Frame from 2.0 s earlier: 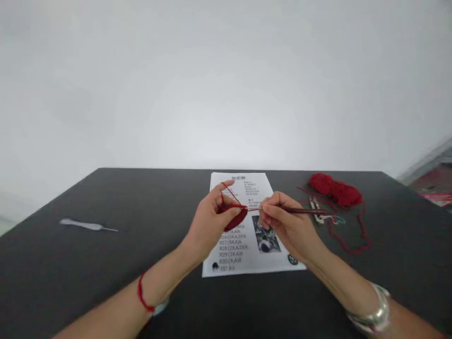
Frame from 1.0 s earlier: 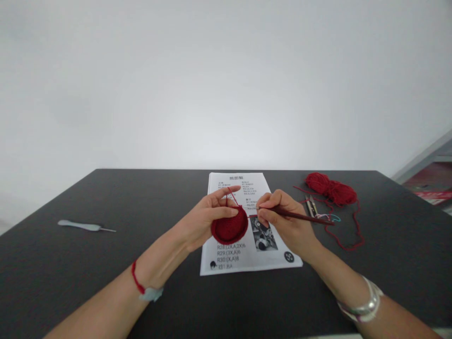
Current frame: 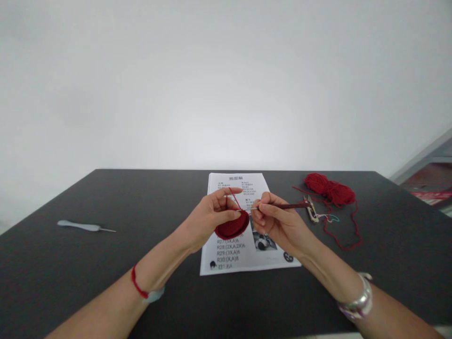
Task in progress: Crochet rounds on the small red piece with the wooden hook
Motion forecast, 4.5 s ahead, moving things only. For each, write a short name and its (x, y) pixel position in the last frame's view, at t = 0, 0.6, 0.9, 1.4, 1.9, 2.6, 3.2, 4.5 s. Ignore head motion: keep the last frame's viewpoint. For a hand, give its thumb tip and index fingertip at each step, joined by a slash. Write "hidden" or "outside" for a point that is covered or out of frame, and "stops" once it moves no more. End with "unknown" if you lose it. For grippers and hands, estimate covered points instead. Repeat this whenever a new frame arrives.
wooden crochet hook: (279, 207) (285, 210) (290, 224) (272, 254) (271, 255) (278, 209) (289, 235) (285, 226)
left hand: (246, 214)/(244, 193) (244, 212)/(241, 192) (244, 211)/(239, 191) (245, 209)/(239, 193) (246, 210)/(239, 194) (244, 211)/(238, 192) (244, 212)/(237, 192) (243, 206)/(236, 187)
right hand: (258, 205)/(265, 208) (260, 207)/(268, 211) (256, 213)/(263, 219) (250, 229)/(247, 239) (248, 227)/(247, 238) (257, 203)/(266, 212) (255, 217)/(261, 224) (254, 216)/(259, 219)

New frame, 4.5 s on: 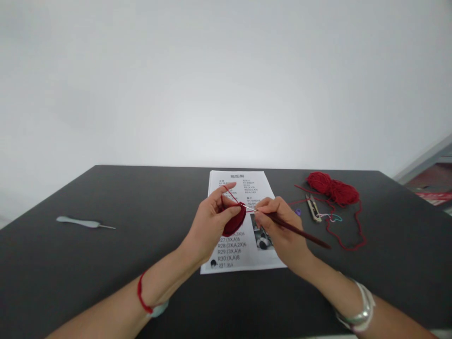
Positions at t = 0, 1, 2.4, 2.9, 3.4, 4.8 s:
small red crochet piece: (234, 219) (239, 226) (223, 234) (232, 224) (235, 225) (236, 220)
wooden crochet hook: (288, 226) (285, 213) (289, 210) (282, 205) (291, 214) (284, 215)
left hand: (245, 205)/(237, 184) (253, 214)/(246, 186) (238, 223)/(247, 203) (246, 215)/(247, 196) (248, 214)/(246, 194) (246, 207)/(241, 187)
right hand: (256, 215)/(261, 219) (258, 207)/(264, 214) (263, 216)/(272, 214) (259, 205)/(267, 208) (259, 210)/(269, 215) (256, 208)/(261, 213)

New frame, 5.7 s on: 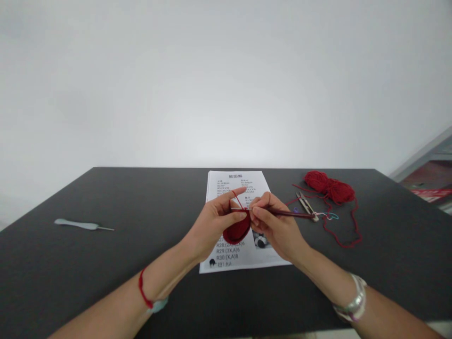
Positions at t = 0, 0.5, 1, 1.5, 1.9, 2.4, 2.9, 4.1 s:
small red crochet piece: (237, 227) (232, 225) (225, 232) (221, 235) (233, 226) (233, 225) (234, 223) (237, 228)
wooden crochet hook: (278, 213) (284, 219) (290, 213) (292, 216) (280, 205) (285, 209) (293, 217) (268, 250)
left hand: (252, 215)/(248, 189) (243, 212)/(244, 192) (240, 220)/(247, 200) (236, 224)/(247, 207) (246, 217)/(249, 200) (244, 213)/(244, 206) (245, 208)/(244, 197) (249, 213)/(245, 193)
right hand: (252, 210)/(259, 215) (253, 212)/(259, 215) (259, 216)/(267, 216) (262, 222)/(272, 221) (259, 207)/(267, 210) (260, 207)/(267, 211) (259, 209)/(267, 214) (249, 221)/(247, 232)

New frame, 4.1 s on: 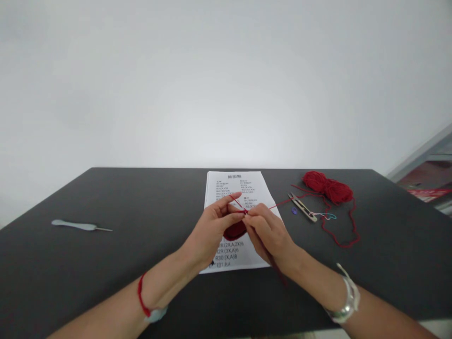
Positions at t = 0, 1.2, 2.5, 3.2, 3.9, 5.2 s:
small red crochet piece: (236, 229) (238, 230) (223, 233) (233, 225) (235, 231) (232, 221)
wooden crochet hook: (267, 251) (268, 254) (281, 210) (291, 220) (274, 247) (287, 215)
left hand: (248, 214)/(244, 194) (251, 215)/(248, 193) (237, 221)/(245, 203) (245, 212)/(243, 194) (249, 215)/(245, 195) (241, 210)/(242, 189)
right hand: (248, 222)/(245, 233) (248, 225)/(245, 234) (261, 212)/(269, 214) (257, 212)/(264, 217) (249, 222)/(249, 232) (258, 210)/(266, 215)

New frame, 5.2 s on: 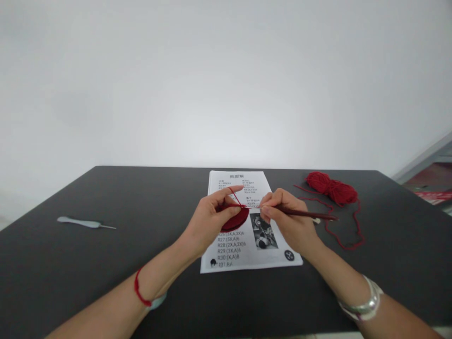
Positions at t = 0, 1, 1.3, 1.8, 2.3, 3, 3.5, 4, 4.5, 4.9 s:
small red crochet piece: (234, 219) (229, 225) (224, 229) (219, 237) (218, 239) (236, 228) (239, 225) (237, 224) (239, 222) (237, 227)
wooden crochet hook: (291, 213) (290, 213) (293, 215) (291, 215) (290, 214) (283, 207) (290, 209) (297, 218) (294, 230) (278, 243)
left hand: (244, 208)/(245, 187) (240, 211)/(245, 190) (238, 215)/(245, 194) (233, 224)/(246, 207) (233, 228)/(246, 212) (251, 214)/(251, 194) (247, 213)/(245, 210) (246, 208)/(245, 193) (245, 208)/(243, 194) (253, 215)/(250, 197)
right hand: (261, 208)/(270, 214) (261, 210)/(267, 210) (260, 213)/(266, 215) (262, 221)/(269, 220) (262, 223)/(270, 220) (257, 203)/(264, 208) (263, 206)/(273, 212) (261, 210)/(270, 214) (258, 214)/(264, 221) (252, 223)/(250, 236)

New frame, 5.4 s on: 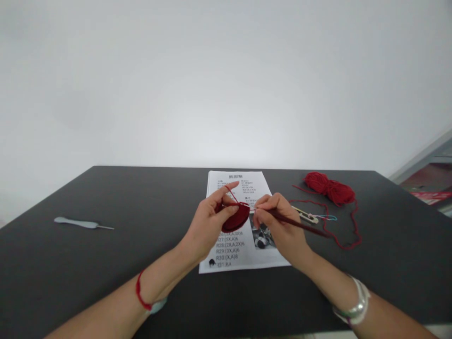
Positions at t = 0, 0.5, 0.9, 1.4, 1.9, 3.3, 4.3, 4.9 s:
small red crochet piece: (235, 218) (235, 217) (237, 223) (239, 230) (227, 228) (236, 223) (236, 225) (237, 218)
wooden crochet hook: (288, 221) (289, 239) (283, 209) (287, 227) (292, 216) (284, 206) (274, 247) (288, 225)
left hand: (241, 207)/(242, 185) (236, 206)/(242, 189) (245, 210)/(245, 185) (247, 214)/(247, 194) (236, 214)/(242, 192) (247, 212)/(244, 192) (248, 211)/(245, 193) (242, 207)/(242, 183)
right hand: (256, 211)/(261, 215) (255, 220)/(257, 228) (258, 205)/(265, 210) (254, 216)/(258, 218) (258, 213)/(264, 213) (260, 202)/(265, 206) (251, 221)/(247, 232) (255, 213)/(261, 218)

